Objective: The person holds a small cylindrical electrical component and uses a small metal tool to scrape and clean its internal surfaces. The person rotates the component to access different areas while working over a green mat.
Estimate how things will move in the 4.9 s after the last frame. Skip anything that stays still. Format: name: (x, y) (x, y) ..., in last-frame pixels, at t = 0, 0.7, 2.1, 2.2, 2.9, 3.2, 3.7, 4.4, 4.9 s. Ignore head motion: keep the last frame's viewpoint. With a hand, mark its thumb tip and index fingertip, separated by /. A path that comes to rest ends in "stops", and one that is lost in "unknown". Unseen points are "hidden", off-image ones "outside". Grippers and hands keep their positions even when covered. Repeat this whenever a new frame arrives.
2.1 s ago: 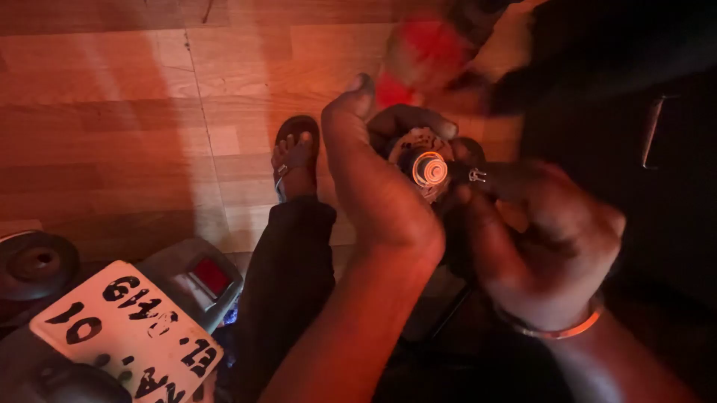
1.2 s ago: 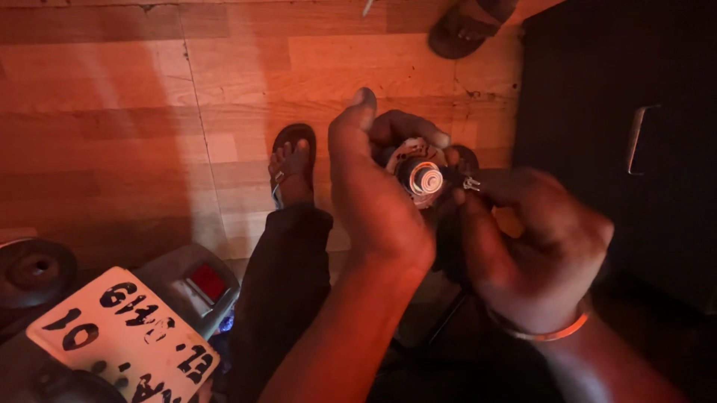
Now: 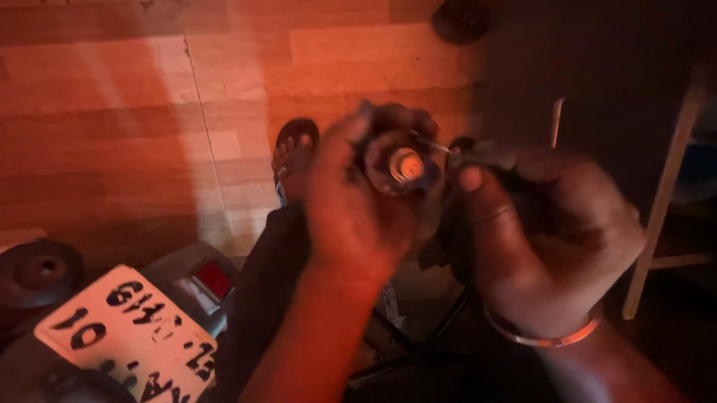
small cylindrical motor component with metal shaft: (400, 163) (305, 176) (355, 62) (344, 19) outside outside outside outside outside
small thin metal scraping tool: (446, 150) (349, 178) (450, 83) outside hidden hidden hidden outside hidden
left hand: (352, 115)/(395, 118) (264, 134)/(298, 123) (368, 32)/outside (396, 18)/outside outside unknown
right hand: (476, 168)/(489, 158) (365, 184)/(373, 169) (465, 97)/(471, 88) (468, 26)/(473, 18) outside outside outside outside outside

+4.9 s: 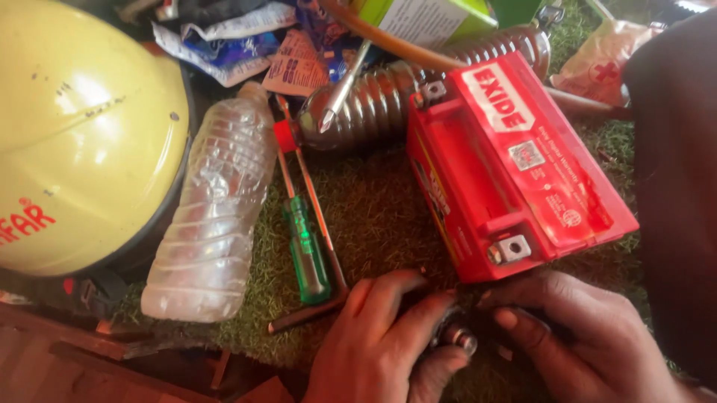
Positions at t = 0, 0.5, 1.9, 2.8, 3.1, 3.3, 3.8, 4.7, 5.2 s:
small cylindrical motor component with metal shaft: (451, 336) (437, 340) (420, 372) (432, 375) stops
small thin metal scraping tool: hidden hidden (460, 368) (461, 350) (458, 348) (457, 350) stops
left hand: (474, 367)/(443, 295) (444, 368)/(433, 294) outside/(418, 340) outside/(434, 347) outside/(436, 351) outside/(441, 356) stops
right hand: (511, 322)/(499, 299) (506, 332)/(494, 306) (484, 378)/(475, 370) (477, 361)/(473, 342) (472, 364)/(472, 345) (474, 366)/(474, 343) (479, 370)/(477, 350) stops

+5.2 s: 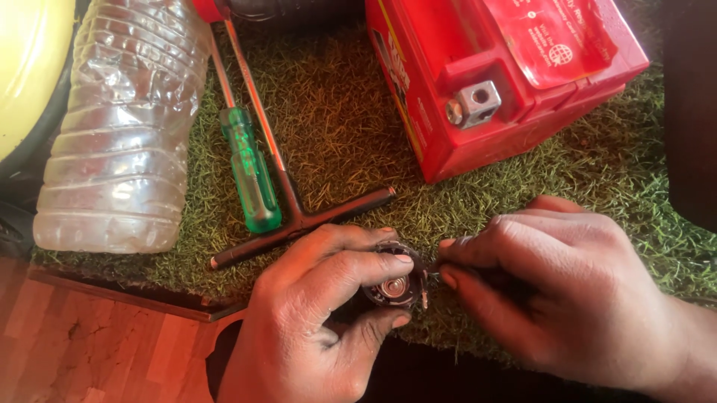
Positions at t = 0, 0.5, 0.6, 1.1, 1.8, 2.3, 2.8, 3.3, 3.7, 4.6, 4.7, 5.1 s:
small cylindrical motor component with metal shaft: (393, 283) (393, 276) (394, 275) (393, 275) (398, 275) (401, 273) (400, 273) (404, 278) stops
small thin metal scraping tool: (434, 269) (430, 262) (430, 261) (430, 263) (435, 253) (434, 257) (431, 256) (435, 264) (430, 280) (435, 285) (434, 288) hidden
left hand: (404, 319)/(401, 265) (402, 312)/(404, 255) (403, 311)/(405, 254) (404, 309)/(403, 253) (406, 313)/(405, 253) (406, 310)/(406, 247) (408, 309)/(410, 248) (413, 309)/(414, 253) (413, 314)/(420, 256) (397, 316)/(417, 250) (390, 315)/(419, 250) (384, 308)/(424, 247)
right hand: (457, 287)/(463, 263) (452, 287)/(464, 268) (453, 291)/(461, 270) (456, 287)/(458, 261) (461, 271)/(459, 247) (460, 281)/(466, 265) (454, 274)/(456, 253) (458, 279)/(464, 259) (469, 290)/(458, 290) (488, 308)/(453, 272) (489, 314)/(454, 278) (453, 305)/(445, 282)

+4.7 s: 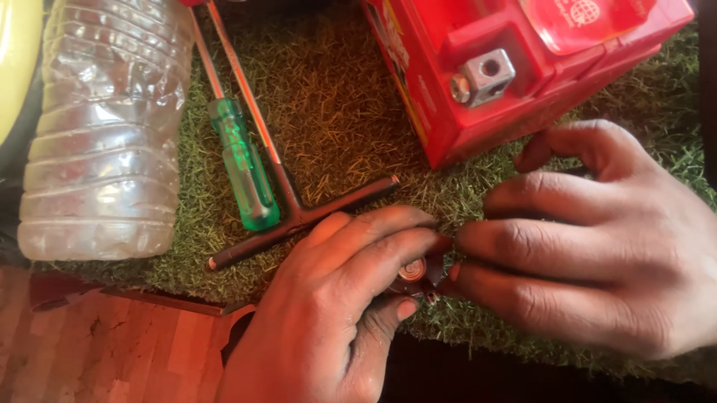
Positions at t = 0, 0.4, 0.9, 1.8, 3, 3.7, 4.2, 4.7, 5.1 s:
right hand: (505, 307)/(464, 270) (465, 299)/(454, 274) (481, 313)/(460, 292) (489, 316)/(458, 282) (516, 324)/(470, 284) (491, 298)/(475, 276) (500, 323)/(468, 286) (491, 303)/(468, 275) (485, 301)/(465, 278)

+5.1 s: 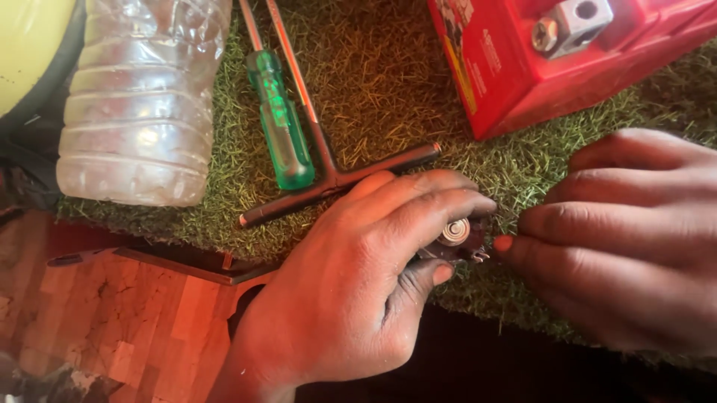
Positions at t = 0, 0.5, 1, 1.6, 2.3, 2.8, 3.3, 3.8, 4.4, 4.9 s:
small cylindrical motor component with metal shaft: (456, 236) (462, 227) (460, 230) (462, 228) (457, 240) (456, 239) (460, 247) (458, 244) (463, 248) (468, 251)
small thin metal scraping tool: hidden hidden (500, 256) hidden hidden (515, 259) (494, 279) (519, 243) (520, 243) (520, 258)
left hand: (439, 272)/(482, 200) (445, 264)/(490, 190) (443, 272)/(488, 197) (447, 267)/(485, 186) (454, 283)/(473, 199) (460, 287)/(464, 198) (456, 276)/(453, 205) (462, 277)/(448, 214) (481, 283)/(443, 229) (491, 285)/(444, 236)
right hand: (524, 276)/(507, 249) (534, 295)/(508, 255) (536, 278)/(528, 256) (517, 283)/(518, 258) (513, 274)/(530, 264) (523, 276)/(537, 255) (527, 285)/(525, 262) (535, 264)/(555, 251) (540, 297)/(545, 277) (554, 276)/(551, 255)

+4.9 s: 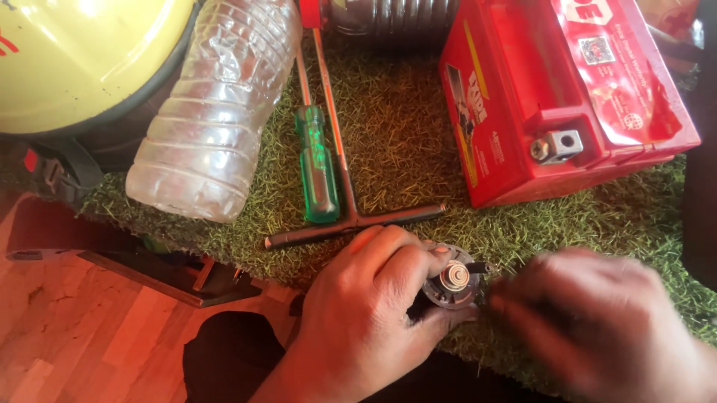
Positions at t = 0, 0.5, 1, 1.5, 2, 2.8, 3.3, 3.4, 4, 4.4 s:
small cylindrical motor component with metal shaft: (451, 279) (454, 275) (454, 275) (461, 264) (461, 272) (458, 278) (455, 278) (454, 278) (453, 277) (460, 275)
small thin metal scraping tool: (484, 294) (491, 273) (478, 301) (488, 269) (478, 289) (486, 291) (480, 297) (480, 300) (481, 291) (489, 270)
left hand: (464, 309)/(437, 264) (466, 304)/(438, 257) (466, 299)/(438, 261) (453, 291)/(472, 235) (454, 292)/(466, 239) (453, 299)/(461, 254) (456, 299)/(460, 255) (457, 299)/(460, 255) (455, 299)/(455, 254) (466, 300)/(454, 253)
right hand: (507, 312)/(507, 294) (517, 294)/(519, 277) (499, 324)/(503, 305) (507, 295)/(506, 260) (506, 315)/(499, 283) (501, 305)/(505, 286) (500, 305)/(504, 283) (499, 310)/(504, 289) (500, 303)/(508, 285) (504, 292)/(510, 272)

